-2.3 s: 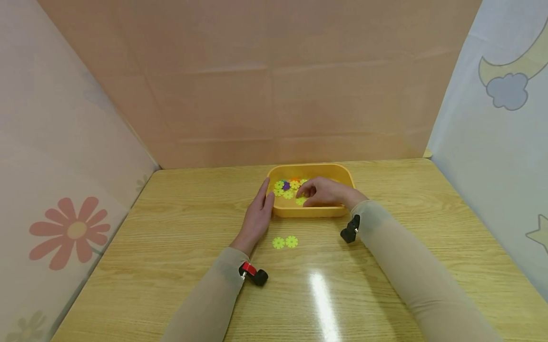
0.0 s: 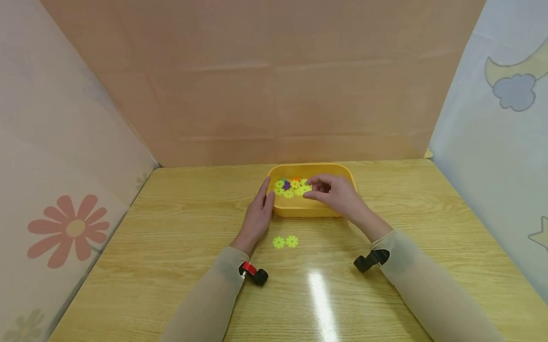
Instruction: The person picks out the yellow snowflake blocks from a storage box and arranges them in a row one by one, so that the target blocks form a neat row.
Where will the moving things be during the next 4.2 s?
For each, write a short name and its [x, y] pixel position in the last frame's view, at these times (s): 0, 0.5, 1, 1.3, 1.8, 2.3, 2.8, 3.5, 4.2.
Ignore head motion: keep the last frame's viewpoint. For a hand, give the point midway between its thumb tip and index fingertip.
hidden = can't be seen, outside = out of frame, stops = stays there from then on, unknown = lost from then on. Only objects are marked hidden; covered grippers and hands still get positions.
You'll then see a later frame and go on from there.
yellow snowflake block: [306, 190] [305, 214] [306, 228] [306, 236] [305, 237] stops
right hand: [310, 193] [311, 217] [310, 233] [310, 241] [309, 241] [310, 242] [311, 243] [311, 243] [318, 193]

